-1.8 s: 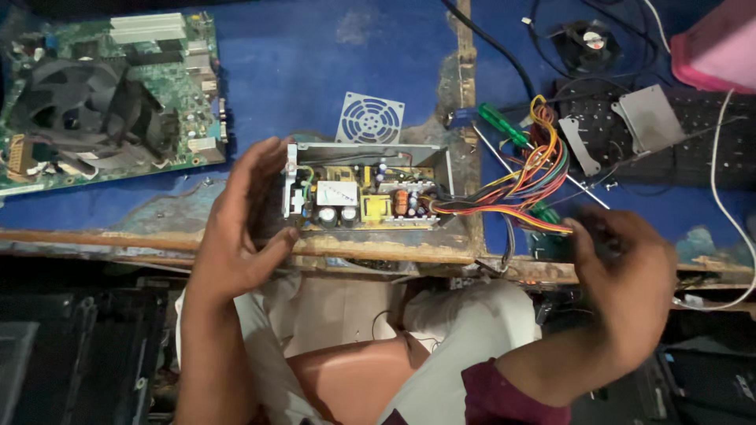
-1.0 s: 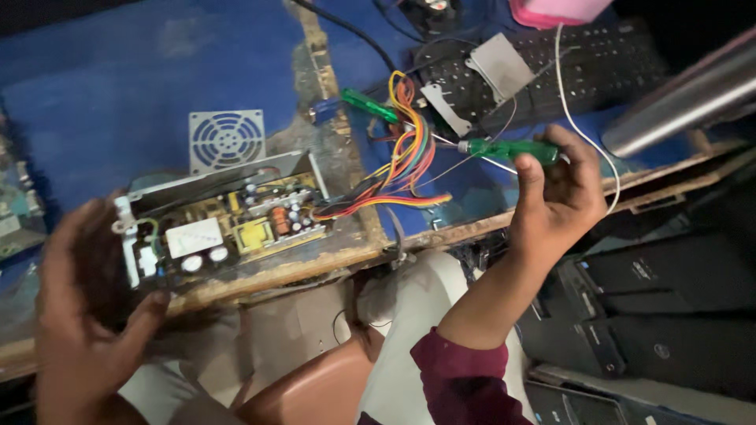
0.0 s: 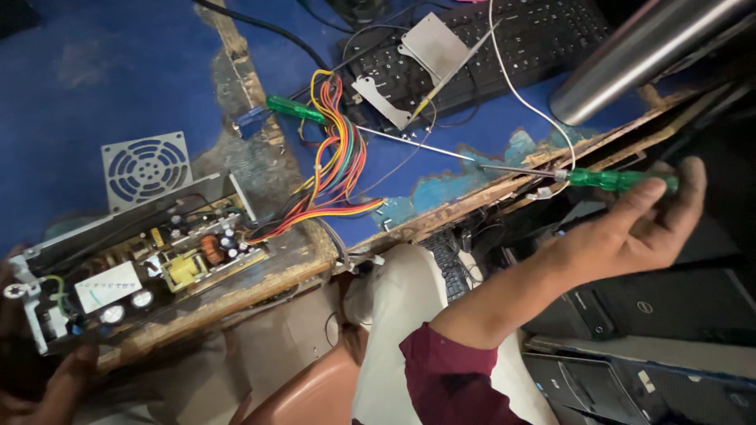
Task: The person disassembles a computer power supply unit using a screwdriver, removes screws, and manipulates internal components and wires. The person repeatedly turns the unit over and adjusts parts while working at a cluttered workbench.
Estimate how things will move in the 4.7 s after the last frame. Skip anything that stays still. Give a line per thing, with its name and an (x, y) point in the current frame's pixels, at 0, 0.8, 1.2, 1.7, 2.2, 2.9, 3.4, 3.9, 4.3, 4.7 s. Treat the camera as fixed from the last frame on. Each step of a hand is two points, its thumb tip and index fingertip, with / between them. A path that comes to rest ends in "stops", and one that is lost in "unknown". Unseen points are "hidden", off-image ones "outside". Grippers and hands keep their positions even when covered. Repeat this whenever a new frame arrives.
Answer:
large green-handled screwdriver: (579, 177) (544, 154) (485, 196) (319, 194) (294, 186) (278, 182) (276, 184) (285, 196) (261, 265) (215, 315)
open power supply unit with colored wires: (142, 269) (164, 266) (169, 271) (159, 276) (147, 282) (144, 294) (144, 291) (138, 292) stops
left hand: (98, 336)/(27, 270) (101, 352)/(6, 280) (130, 346)/(17, 284) (126, 354)/(7, 290) (117, 359)/(3, 286) (112, 356)/(12, 293) (117, 352)/(21, 290) (112, 352)/(9, 292) (116, 342)/(65, 312) (124, 321)/(89, 312)
right hand: (659, 174)/(700, 164) (606, 181)/(589, 173) (554, 219)/(547, 186) (334, 214)/(364, 199) (297, 187)/(311, 180) (298, 174)/(297, 161) (296, 178)/(300, 163) (318, 193)/(343, 179) (336, 295)/(386, 253) (296, 350)/(346, 293)

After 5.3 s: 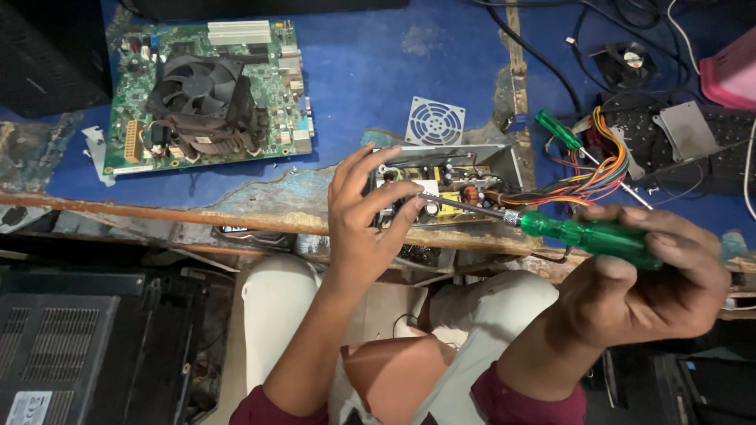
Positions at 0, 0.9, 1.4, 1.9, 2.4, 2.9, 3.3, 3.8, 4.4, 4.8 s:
large green-handled screwdriver: (532, 223) (518, 226) (503, 210) (524, 189) (531, 182) (563, 181) (623, 145) (494, 182) (455, 193) (447, 192)
left hand: (419, 203)/(417, 190) (417, 199)/(414, 184) (414, 196)/(409, 182) (414, 193)/(408, 178) (418, 193)/(409, 174) (421, 198)/(400, 158) (397, 194)/(370, 139) (371, 185)/(371, 138) (379, 188)/(379, 142) (383, 190)/(381, 143)
right hand: (615, 259)/(658, 236) (593, 263)/(649, 240) (521, 211)/(667, 236) (547, 185)/(675, 196) (552, 180)/(680, 186) (581, 175)/(698, 172) (650, 136)/outside (497, 178)/(591, 127) (439, 205)/(514, 144) (421, 208)/(471, 150)

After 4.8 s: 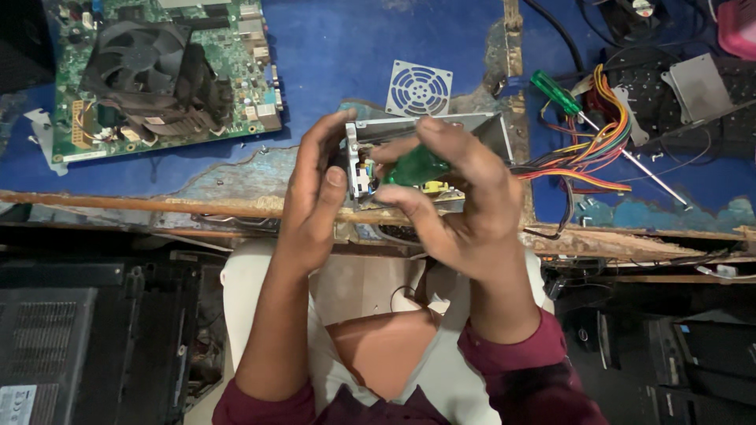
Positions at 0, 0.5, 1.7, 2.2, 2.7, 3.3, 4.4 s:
large green-handled screwdriver: (404, 172) (399, 168) (389, 186) (382, 170) (393, 171) (391, 167) (389, 192)
left hand: (339, 170)/(342, 114) (343, 168)/(349, 114) (366, 179)/(365, 132) (367, 176)/(363, 131) (366, 180)/(378, 153) (386, 190)/(376, 179) (383, 204)/(381, 172)
right hand: (379, 190)/(427, 122) (373, 186)/(417, 122) (375, 194)/(376, 150) (379, 187)/(374, 132) (386, 179)/(398, 120) (401, 179)/(400, 115) (372, 205)/(386, 160)

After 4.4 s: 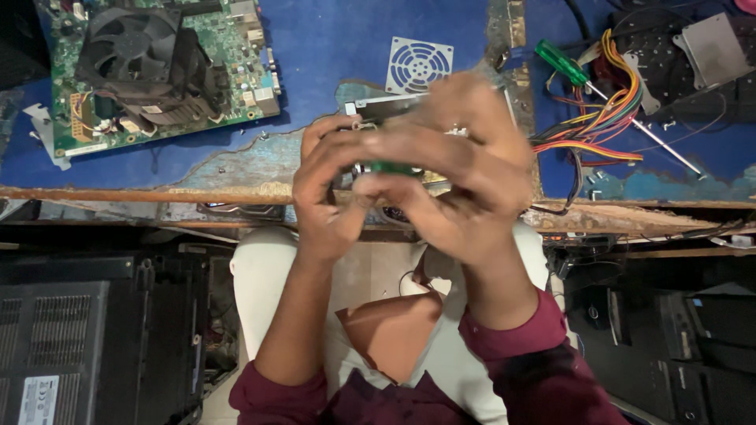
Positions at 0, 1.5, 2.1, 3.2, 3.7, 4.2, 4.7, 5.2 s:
large green-handled screwdriver: (384, 166) (369, 160) (367, 154) (453, 125) (615, 60) (604, 56) (635, 59) (596, 87)
left hand: (381, 184)/(378, 151) (389, 175)/(394, 158) (374, 170)/(382, 141) (417, 180)/(386, 138) (421, 177)/(387, 140) (416, 174)/(388, 142) (445, 140)/(437, 117) (465, 111)/(455, 90)
right hand: (367, 181)/(379, 132) (376, 170)/(378, 102) (382, 159)/(377, 112) (437, 145)/(472, 87) (635, 45)/outside (620, 30)/outside (680, 60)/outside (676, 80)/outside

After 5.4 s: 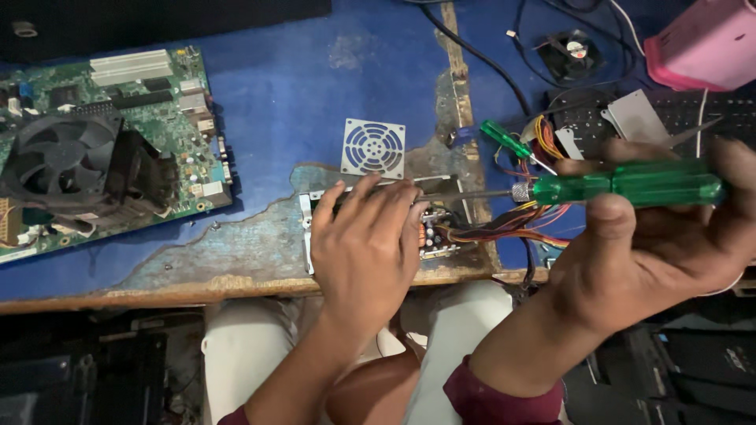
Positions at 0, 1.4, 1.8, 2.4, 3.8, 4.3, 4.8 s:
large green-handled screwdriver: (541, 190) (566, 199) (567, 190) (568, 169) (507, 203) (501, 203) (495, 204)
left hand: (415, 207)/(412, 189) (410, 220)/(424, 197) (414, 219)/(425, 198) (451, 221)/(420, 177) (441, 262)/(408, 185) stops
right hand: (617, 193)/(722, 165) (646, 197)/(741, 165) (642, 183)/(729, 151) (630, 154)/(709, 121) (510, 212)/(571, 189) (501, 209)/(559, 184) (495, 206)/(542, 181)

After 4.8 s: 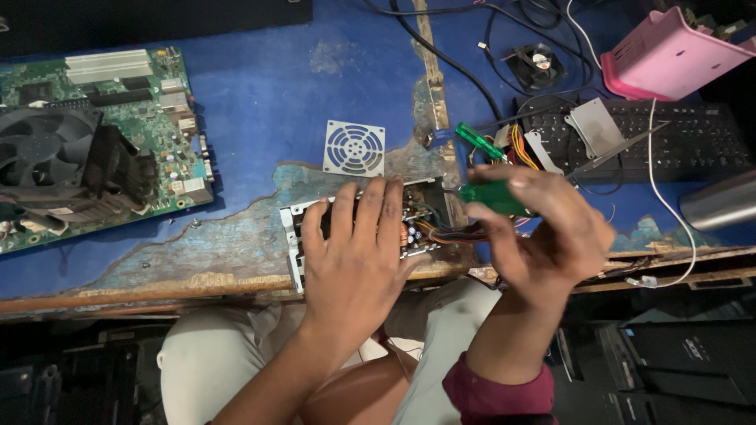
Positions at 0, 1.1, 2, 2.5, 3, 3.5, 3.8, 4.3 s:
large green-handled screwdriver: (472, 195) (468, 184) (467, 182) (466, 178) (463, 182) (466, 178) (470, 179) (459, 167)
right hand: (473, 197)/(514, 171) (461, 191)/(508, 151) (464, 178)/(498, 144) (466, 171)/(496, 141) (448, 181)/(488, 139) (476, 176)/(505, 138) (485, 164)/(513, 135) (461, 156)/(503, 113)

